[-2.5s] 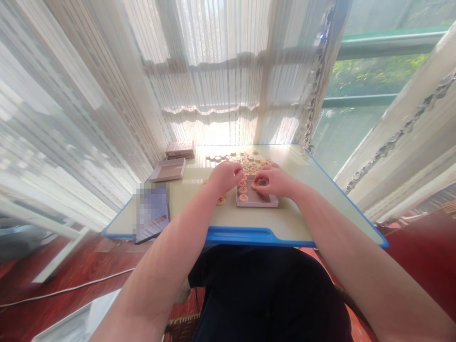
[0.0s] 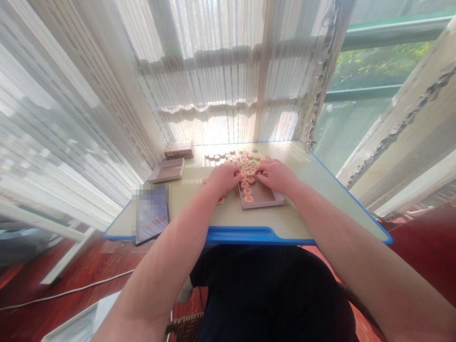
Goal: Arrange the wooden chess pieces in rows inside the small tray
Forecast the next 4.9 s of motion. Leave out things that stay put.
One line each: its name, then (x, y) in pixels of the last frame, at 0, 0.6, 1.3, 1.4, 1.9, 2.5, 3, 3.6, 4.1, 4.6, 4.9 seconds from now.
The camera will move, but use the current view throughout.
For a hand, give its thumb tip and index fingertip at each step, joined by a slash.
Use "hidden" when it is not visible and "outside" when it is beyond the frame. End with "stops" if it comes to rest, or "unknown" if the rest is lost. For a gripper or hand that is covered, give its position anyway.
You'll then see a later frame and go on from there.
round wooden chess piece: hidden hidden hidden hidden (280, 181) (280, 181) (280, 181) (280, 181) (280, 181) (279, 179) (264, 170)
left hand: (240, 174)/(238, 179) (242, 177)/(243, 177) (237, 171)/(238, 173) stops
right hand: (259, 175)/(256, 175) (259, 175)/(256, 176) (262, 176)/(257, 177) (262, 175)/(257, 177) (270, 166)/(268, 167) (274, 171)/(276, 170) (283, 167)/(281, 167) (276, 174)/(280, 176) (279, 185)/(278, 183) (280, 182)/(277, 178) (264, 175)/(263, 169)

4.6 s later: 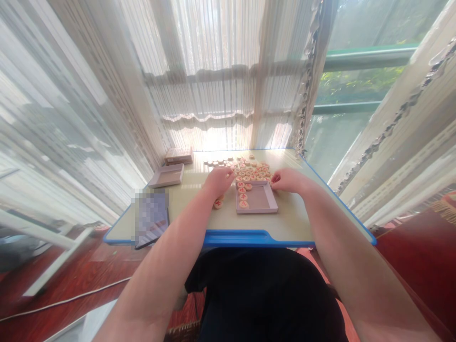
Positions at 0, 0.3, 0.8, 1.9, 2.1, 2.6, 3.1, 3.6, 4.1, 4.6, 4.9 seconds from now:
round wooden chess piece: (274, 185) (260, 176) (250, 183) (249, 184) stops
left hand: (233, 174)/(233, 177) (233, 174)/(234, 177) (233, 174)/(234, 177) (235, 176)/(235, 179) (235, 177)/(235, 179) (236, 177)/(235, 179) (236, 178)/(235, 179) (235, 177)/(234, 179) (230, 175)/(231, 177) (217, 172)/(217, 173) (225, 180)/(217, 180)
right hand: (275, 188)/(272, 184) (260, 181)/(259, 175) (253, 186)/(251, 182) (251, 184)/(251, 181) (249, 186)/(249, 183) (249, 187)/(249, 186) (248, 186)/(249, 185) (248, 187)/(249, 185) (249, 186)/(251, 185) (263, 169)/(262, 172) (277, 170)/(277, 171)

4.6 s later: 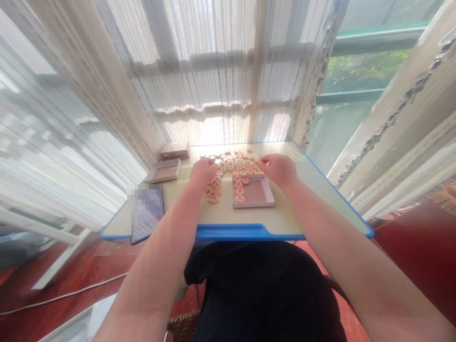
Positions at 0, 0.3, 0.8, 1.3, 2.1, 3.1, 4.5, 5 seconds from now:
round wooden chess piece: hidden hidden hidden (259, 168) (262, 167) (246, 179) stops
left hand: (214, 166)/(215, 167) (222, 174)/(215, 174) (221, 181)/(217, 176) (226, 171)/(223, 168) (224, 171)/(223, 168) (226, 172)/(223, 170) (226, 170)/(224, 161) (222, 169)/(225, 165)
right hand: (261, 162)/(260, 165) (276, 163)/(275, 164) (272, 162)/(269, 161) (262, 168)/(257, 167) (261, 168)/(261, 167) (246, 180)/(245, 179) (252, 168)/(250, 169) (255, 164)/(253, 164)

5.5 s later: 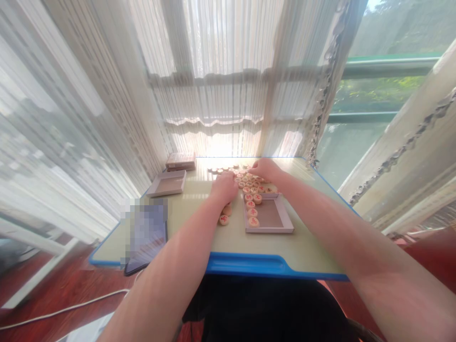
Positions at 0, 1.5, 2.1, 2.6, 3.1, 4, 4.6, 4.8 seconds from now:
round wooden chess piece: (252, 171) (263, 213) (259, 210) stops
right hand: (249, 173)/(253, 174) (269, 216)/(262, 214) (265, 212)/(259, 214) (263, 212)/(264, 211) (260, 210)/(261, 210) (278, 180)/(277, 181) (279, 179)/(277, 175) (277, 180)/(275, 181)

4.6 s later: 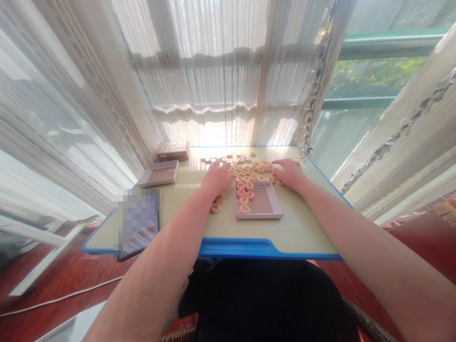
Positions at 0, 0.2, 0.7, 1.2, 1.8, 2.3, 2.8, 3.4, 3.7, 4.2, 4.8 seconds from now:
round wooden chess piece: hidden hidden (270, 172) (269, 176) (262, 195) (260, 195) (251, 194) stops
left hand: (231, 174)/(230, 166) (234, 174)/(229, 165) (235, 175)/(230, 167) (233, 168)/(233, 165) (231, 170)/(232, 169) (232, 172)/(233, 172) (232, 172)/(233, 174) stops
right hand: (273, 168)/(271, 164) (270, 169)/(268, 170) (267, 173)/(267, 168) (265, 179)/(268, 174) (263, 200)/(261, 192) (261, 198)/(261, 193) (256, 197)/(256, 194) (252, 197)/(254, 193) (252, 195)/(255, 192) (274, 176)/(267, 177) (271, 179)/(270, 179)

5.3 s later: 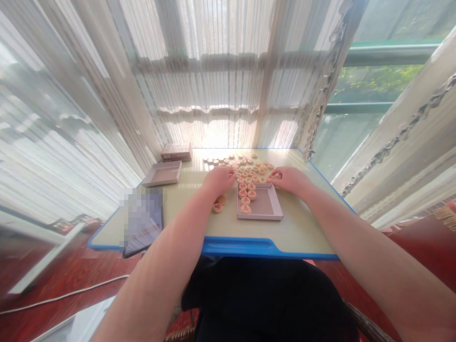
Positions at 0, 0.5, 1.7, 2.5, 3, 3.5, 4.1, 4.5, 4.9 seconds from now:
round wooden chess piece: (271, 180) (265, 189) (259, 205) (255, 204) stops
right hand: (269, 180)/(272, 178) (265, 191)/(267, 189) (261, 207)/(262, 206) (258, 205)/(262, 205) (258, 206)/(259, 205) stops

